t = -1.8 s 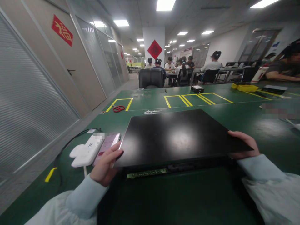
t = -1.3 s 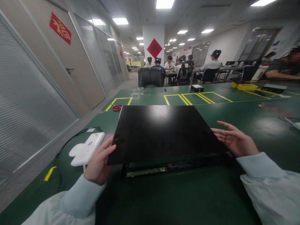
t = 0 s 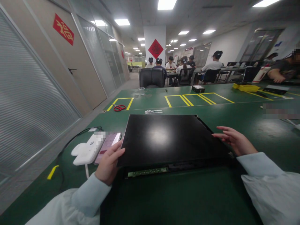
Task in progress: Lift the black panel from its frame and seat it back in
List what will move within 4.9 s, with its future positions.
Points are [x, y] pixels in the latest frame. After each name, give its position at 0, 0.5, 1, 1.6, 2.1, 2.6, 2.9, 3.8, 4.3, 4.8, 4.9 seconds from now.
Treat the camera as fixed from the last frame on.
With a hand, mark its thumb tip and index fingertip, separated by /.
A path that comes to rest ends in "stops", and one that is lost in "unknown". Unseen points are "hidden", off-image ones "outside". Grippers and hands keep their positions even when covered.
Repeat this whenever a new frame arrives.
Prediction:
left hand: [128, 148]/[130, 140] [135, 149]/[136, 142] [137, 148]/[138, 142] [134, 148]/[134, 141] [134, 151]/[136, 144] [134, 152]/[137, 144] [134, 153]/[137, 145] [134, 153]/[137, 146] [133, 156]/[135, 145] [130, 157]/[135, 147] [130, 157]/[136, 147]
right hand: [220, 131]/[217, 129] [220, 132]/[218, 131] [215, 135]/[215, 135] [214, 136]/[213, 136] [214, 137]/[214, 138] stops

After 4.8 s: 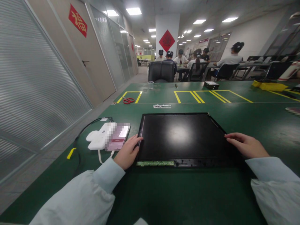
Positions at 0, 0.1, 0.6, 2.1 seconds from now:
left hand: [138, 147]/[143, 139] [138, 148]/[143, 139] [140, 143]/[137, 133] [145, 146]/[145, 134]

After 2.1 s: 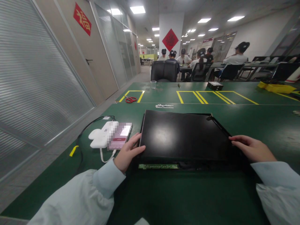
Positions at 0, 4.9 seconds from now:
left hand: [147, 147]/[147, 133] [149, 172]/[156, 155]

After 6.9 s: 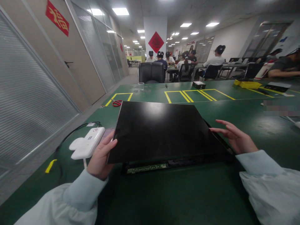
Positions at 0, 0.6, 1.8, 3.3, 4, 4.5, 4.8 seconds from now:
flat black display panel: [163, 128] [167, 134] [171, 133] stops
left hand: [121, 138]/[122, 129] [134, 145]/[133, 135] [137, 145]/[138, 135] [132, 148]/[132, 140] [133, 150]/[133, 140] [133, 163]/[140, 152] [133, 164]/[139, 153]
right hand: [223, 124]/[216, 122] [219, 126]/[215, 127] [212, 131]/[212, 133] [212, 134]/[212, 135] stops

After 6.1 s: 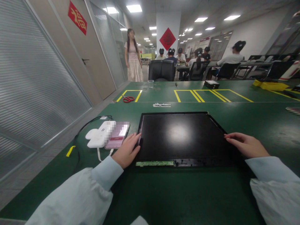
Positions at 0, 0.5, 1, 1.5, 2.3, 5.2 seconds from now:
left hand: [139, 146]/[142, 135] [137, 146]/[140, 129] [140, 144]/[135, 129] [139, 142]/[136, 131] [144, 138]/[143, 134] [147, 162]/[151, 141]

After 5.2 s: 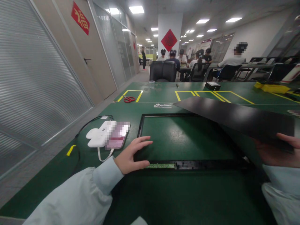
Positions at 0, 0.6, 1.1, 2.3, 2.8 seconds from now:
flat black display panel: hidden hidden [253, 122] hidden [216, 118]
left hand: [147, 163]/[151, 142] [149, 174]/[155, 151] [149, 174]/[155, 152] [149, 166]/[154, 150] [138, 136]/[137, 127]

